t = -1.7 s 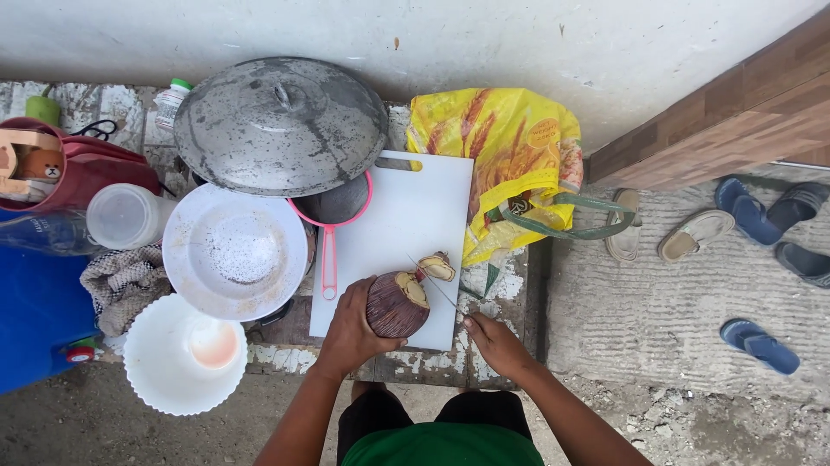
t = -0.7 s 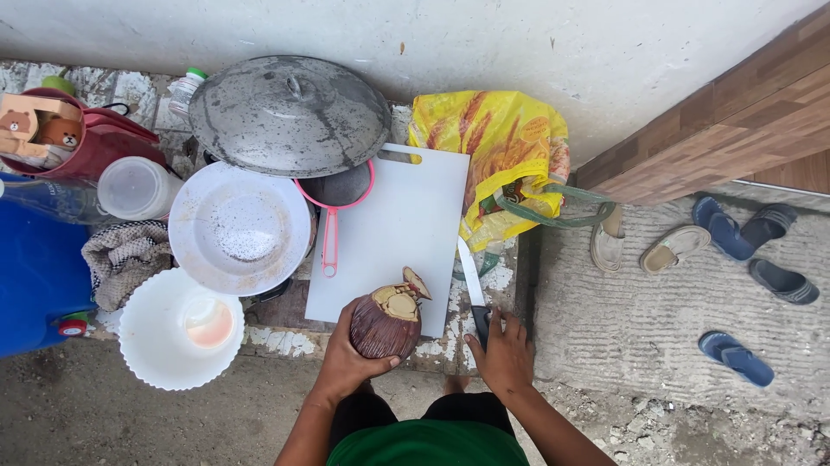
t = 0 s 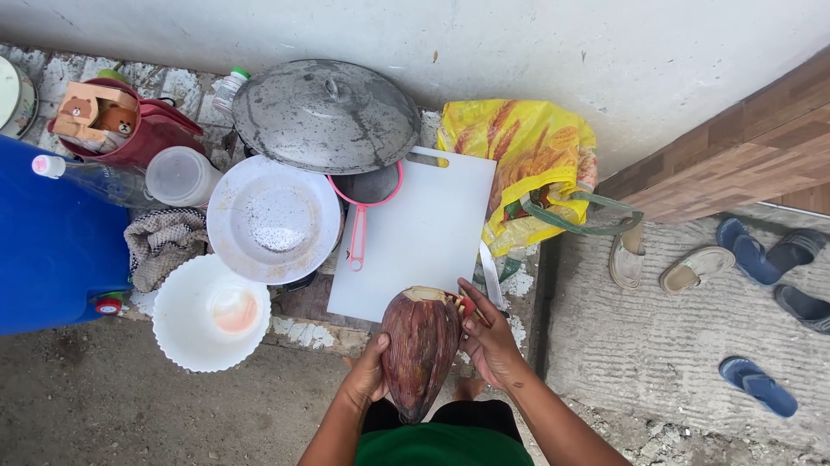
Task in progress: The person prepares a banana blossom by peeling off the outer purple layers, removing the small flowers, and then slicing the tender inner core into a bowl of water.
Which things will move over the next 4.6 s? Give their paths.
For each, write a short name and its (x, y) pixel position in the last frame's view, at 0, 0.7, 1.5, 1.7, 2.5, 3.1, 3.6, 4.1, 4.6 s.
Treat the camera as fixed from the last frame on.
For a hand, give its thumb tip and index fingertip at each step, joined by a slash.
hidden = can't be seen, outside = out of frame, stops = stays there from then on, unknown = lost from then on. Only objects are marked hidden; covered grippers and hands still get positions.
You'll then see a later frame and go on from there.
banana blossom: (418, 349) (427, 335) (436, 324) (417, 337) (337, 368) (358, 330) (444, 319) (451, 316) (467, 311)
round blossom stem slice: (464, 304) (478, 301) hidden hidden (309, 174) (277, 190) stops
red bract with yellow florets: hidden hidden (468, 277) (459, 307) (303, 229) (290, 240) stops
left hand: (385, 335)/(408, 319) (431, 328)/(402, 288) (414, 312)/(412, 290) (381, 320)/(403, 309) (283, 367)/(330, 327) (350, 333)/(331, 290) (428, 362)/(391, 289) (444, 337)/(424, 279) (439, 343)/(427, 273)
right hand: (461, 324)/(464, 281) (459, 309)/(477, 279) (469, 268)/(472, 257) (471, 258)/(464, 254) (270, 181)/(285, 168) (378, 284)/(379, 253) (440, 341)/(468, 269) (479, 360)/(459, 268) (454, 356)/(512, 281)

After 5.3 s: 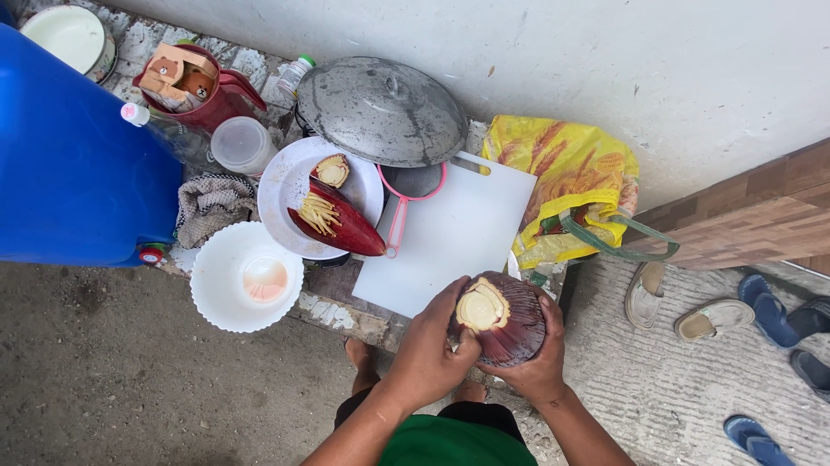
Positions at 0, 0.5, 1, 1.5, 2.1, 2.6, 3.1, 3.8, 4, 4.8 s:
banana blossom: (499, 320) (495, 319) (479, 320) (469, 321) (466, 315) (476, 331) (469, 347) (461, 309) (461, 307) (410, 301)
bunch of dark purple bracts: hidden hidden hidden hidden hidden hidden (415, 317) (419, 339) (415, 334) (372, 345)
left hand: (467, 335)/(466, 276) (457, 334)/(458, 278) (434, 327)/(442, 286) (428, 320)/(436, 287) (436, 319)/(445, 289) (425, 326)/(432, 327) (441, 306)/(441, 287) (413, 293)/(421, 281) (405, 294)/(409, 286) (355, 279)/(367, 275)
right hand: (475, 356)/(544, 302) (470, 355)/(533, 300) (463, 370)/(510, 292) (466, 364)/(488, 284) (464, 360)/(494, 284) (484, 359)/(495, 290) (495, 350)/(462, 299) (441, 349)/(490, 274) (462, 332)/(485, 270) (402, 281)/(386, 238)

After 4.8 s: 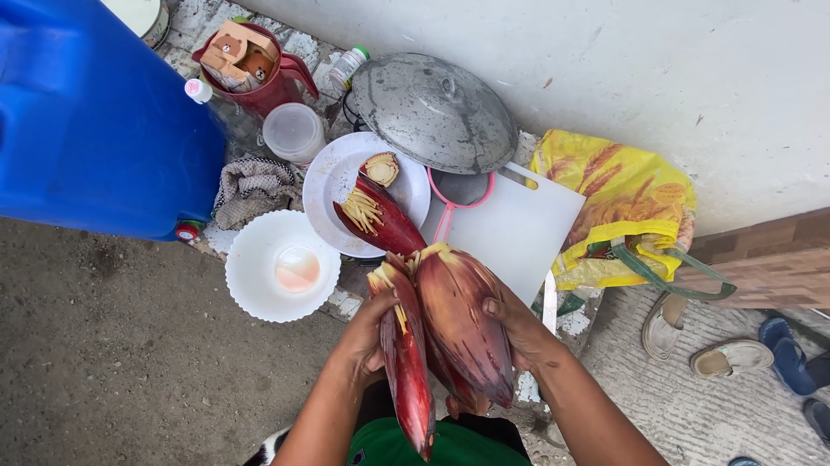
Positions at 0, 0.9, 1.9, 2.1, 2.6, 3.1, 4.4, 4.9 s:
banana blossom: (464, 321) (468, 230) (559, 312) (549, 319) (492, 306) (473, 297) (482, 289) (484, 282)
black-handled knife: (550, 308) (550, 308) (550, 308) (550, 308) (549, 334) (558, 357) (507, 315) (499, 302)
bunch of dark purple bracts: (406, 356) (374, 221) (361, 217) stops
left hand: (401, 288)/(409, 284) (367, 175)/(303, 182) (537, 316)/(529, 268) (552, 350)/(514, 281) (495, 346)/(470, 284) (482, 333)/(451, 272) (483, 315)/(468, 265) (486, 317)/(468, 266)
right hand: (465, 301)/(439, 251) (498, 213)/(473, 205) (540, 369)/(568, 268) (550, 336)/(567, 288) (530, 368)/(559, 366) (563, 375)/(557, 384) (528, 320)/(516, 336) (520, 315)/(505, 330)

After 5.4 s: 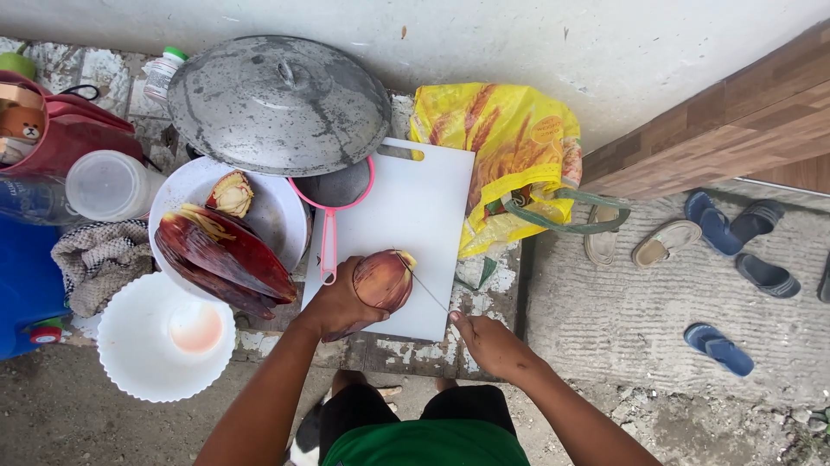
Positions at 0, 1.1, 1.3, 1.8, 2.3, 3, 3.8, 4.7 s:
banana blossom: (383, 281) (388, 328) (391, 340) (371, 346) (285, 340) (261, 308) (245, 273) (220, 327)
black-handled knife: (438, 303) (471, 263) (458, 260) stops
curled dark red bract: hidden hidden hidden (398, 292) (309, 260) (234, 248) (284, 214) (106, 239)
left hand: (387, 323)/(365, 270) (414, 366)/(360, 304) (413, 375)/(360, 311) (398, 388)/(337, 320) (322, 378)/(247, 326) (240, 343)/(254, 285) (212, 278)/(222, 242) (168, 331)/(209, 275)
right hand: (460, 311)/(459, 331) (475, 306)/(497, 286) (433, 331)/(450, 271) (409, 251)/(411, 286) (312, 196)/(307, 218) (256, 261)/(261, 223) (265, 183)/(275, 170) (164, 262)/(178, 231)

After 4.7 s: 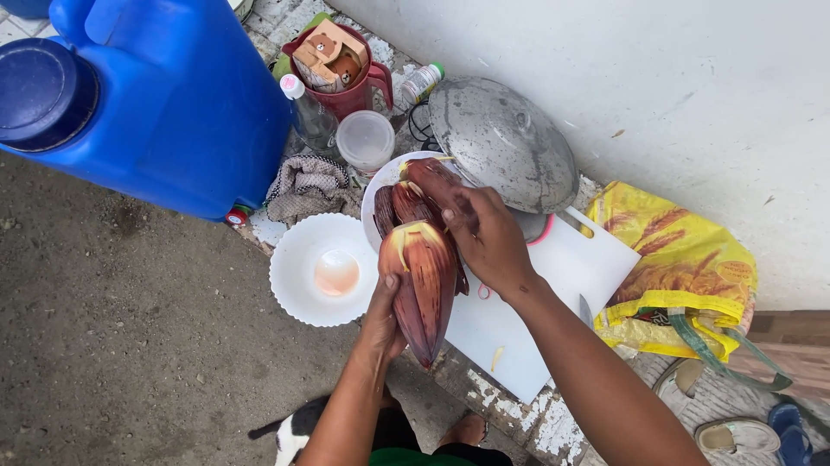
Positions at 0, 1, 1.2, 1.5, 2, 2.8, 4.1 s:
banana blossom: (419, 285) (437, 212) (427, 206) (424, 206) (426, 213) (419, 208) (436, 199)
curled dark red bract: (434, 181) (483, 111) stops
left hand: (404, 267)/(416, 239) (441, 245)/(424, 181) (420, 236)/(421, 174) (407, 237)/(431, 172) (413, 236)/(433, 180) (407, 168)/(432, 172) (446, 202)/(429, 158)
right hand: (444, 217)/(447, 198) (479, 204)/(469, 184) (466, 194)/(462, 172) (464, 202)/(460, 172) (474, 211)/(466, 187) (475, 172)/(465, 160) (472, 159)/(470, 150)

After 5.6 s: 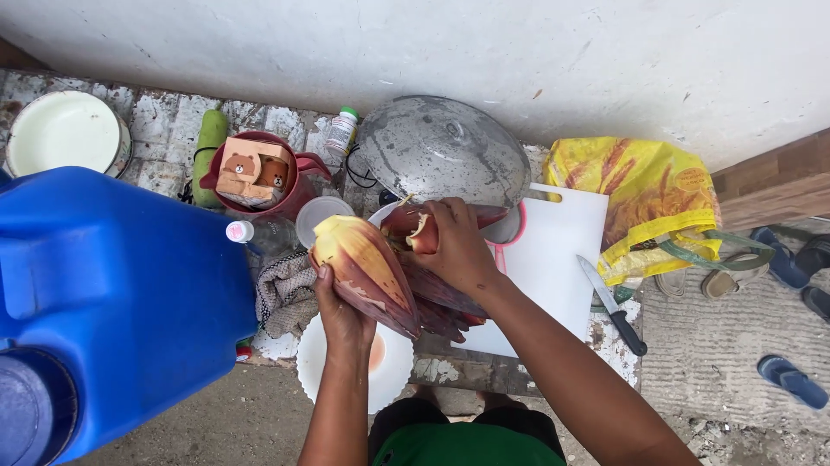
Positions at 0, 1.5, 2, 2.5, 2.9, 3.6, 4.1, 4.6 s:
banana blossom: (363, 269) (464, 257) (481, 262) (552, 292) (586, 306) (553, 309) (555, 311) (560, 304)
black-handled knife: (611, 306) (611, 306) (611, 306) (611, 306) (603, 302) (596, 328) (601, 326) (593, 305)
pinkish-purple bract: (425, 256) hidden hidden (444, 257) stops
narrow bright red bract: hidden (430, 318) (408, 291) (387, 264) stops
left hand: (331, 265)/(345, 246) (426, 278)/(431, 235) (451, 249)/(421, 198) (562, 308)/(541, 273) (614, 342)/(555, 289) (564, 339)/(529, 293) (562, 339)/(535, 293) (573, 337)/(535, 293)
right hand: (409, 256)/(427, 203) (478, 258)/(474, 208) (471, 314)/(517, 219) (649, 288)/(612, 269) (613, 332)/(628, 319) (620, 357)/(623, 366) (620, 343)/(625, 359) (623, 330)/(621, 343)

